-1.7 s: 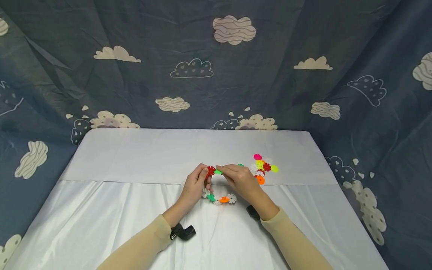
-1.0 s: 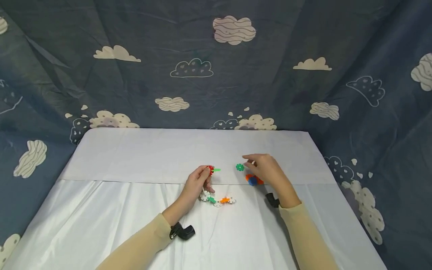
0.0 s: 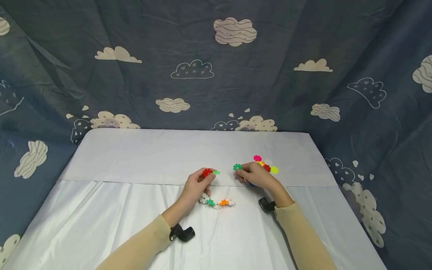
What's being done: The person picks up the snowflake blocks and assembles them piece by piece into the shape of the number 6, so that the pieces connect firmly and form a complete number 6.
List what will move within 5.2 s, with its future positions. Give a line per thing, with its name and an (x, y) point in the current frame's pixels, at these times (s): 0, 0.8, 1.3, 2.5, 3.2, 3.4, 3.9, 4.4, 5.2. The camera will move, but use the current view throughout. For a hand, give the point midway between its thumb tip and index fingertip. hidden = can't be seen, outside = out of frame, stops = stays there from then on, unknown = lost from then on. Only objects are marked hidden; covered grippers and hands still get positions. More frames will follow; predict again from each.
teal green snowflake block: (238, 167) (222, 172) (221, 173) (210, 169) stops
blue snowflake block: (253, 183) (253, 183) (253, 183) (253, 183) (253, 183) (253, 183) (252, 181) (234, 161) (214, 167)
left hand: (222, 174) (222, 175) (223, 175) (217, 172) stops
right hand: (242, 175) (229, 178) (228, 179) (236, 176) (237, 170) (244, 166) (258, 182) (240, 164) (221, 168)

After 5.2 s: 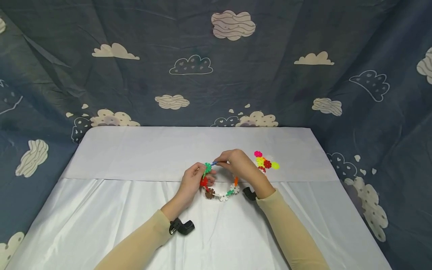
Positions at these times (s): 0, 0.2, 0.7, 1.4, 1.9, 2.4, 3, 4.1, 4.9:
teal green snowflake block: (208, 167) (208, 168) (208, 170) (202, 168) (202, 168) stops
dark red snowflake block: (267, 164) (267, 164) (267, 164) (267, 164) (263, 165) (263, 159) (216, 162) (211, 162) (211, 163)
right hand: (221, 165) (220, 166) (219, 164) (275, 162) (270, 165) (268, 161) (225, 164) (221, 167) (267, 166)

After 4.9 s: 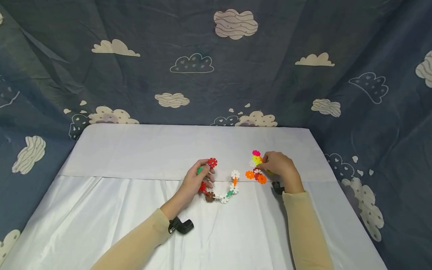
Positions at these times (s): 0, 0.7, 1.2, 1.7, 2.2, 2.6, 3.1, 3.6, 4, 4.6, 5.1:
yellow snowflake block: (259, 163) (227, 161) (221, 161) (219, 161) stops
white snowflake block: hidden hidden hidden hidden hidden hidden hidden hidden hidden (250, 161) (237, 159)
left hand: (217, 164) (217, 161) (217, 160) (217, 160) (215, 158) (222, 157) stops
right hand: (267, 166) (235, 163) (227, 163) (225, 164) (225, 162) (225, 162) (226, 161) (229, 164) (243, 157) (256, 162) (246, 157)

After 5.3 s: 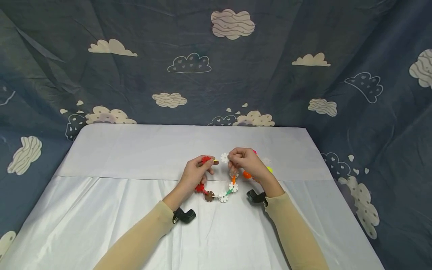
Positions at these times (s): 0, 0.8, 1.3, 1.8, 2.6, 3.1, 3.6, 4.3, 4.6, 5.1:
white snowflake block: (225, 157) (221, 160) (219, 162) (217, 159) (216, 163) (217, 164) (215, 162) (214, 160) stops
pink snowflake block: (254, 151) (254, 151) (254, 151) (254, 151) (254, 151) (252, 153) (228, 161) (219, 164) stops
right hand: (235, 158) (230, 161) (228, 164) (239, 157) (239, 164) (258, 153) (236, 161) (227, 167) stops

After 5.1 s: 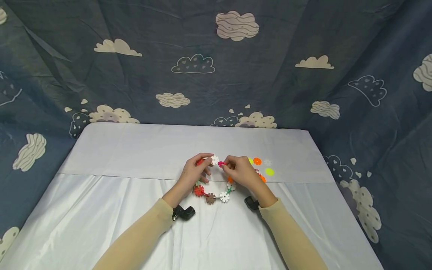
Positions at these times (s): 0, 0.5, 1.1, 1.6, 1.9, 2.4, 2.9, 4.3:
yellow snowflake block: hidden hidden (207, 161) (206, 159) (206, 158) (205, 159) (205, 160) (216, 162)
right hand: (229, 167) (226, 168) (234, 165) (231, 165) (231, 163) (229, 163) (227, 163) (221, 162)

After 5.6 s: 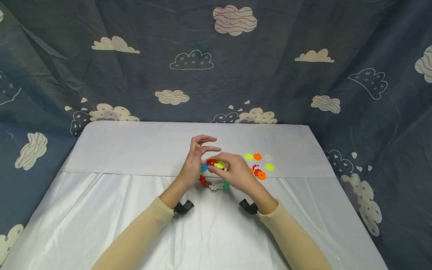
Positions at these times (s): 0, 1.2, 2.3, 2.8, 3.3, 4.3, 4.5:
multicolored snowflake block chain: (214, 175) (213, 175) (223, 167) (223, 166) (219, 164) (212, 157) (213, 157)
teal green snowflake block: (203, 169) (199, 167) (214, 174) (213, 175) (210, 176) (205, 166) (205, 165)
yellow snowflake block: (220, 165) (219, 163) (207, 162) hidden hidden hidden hidden
white snowflake block: hidden hidden (208, 157) (206, 157) (203, 155) (195, 152) (195, 152)
pink snowflake block: hidden hidden (214, 156) (213, 156) (209, 152) (201, 149) (201, 149)
left hand: (211, 140) (221, 161) (212, 160) (220, 156) (215, 152) (209, 149) (210, 148)
right hand: (214, 166) (221, 156) (230, 157) (229, 158) (237, 157) (231, 157) (235, 154)

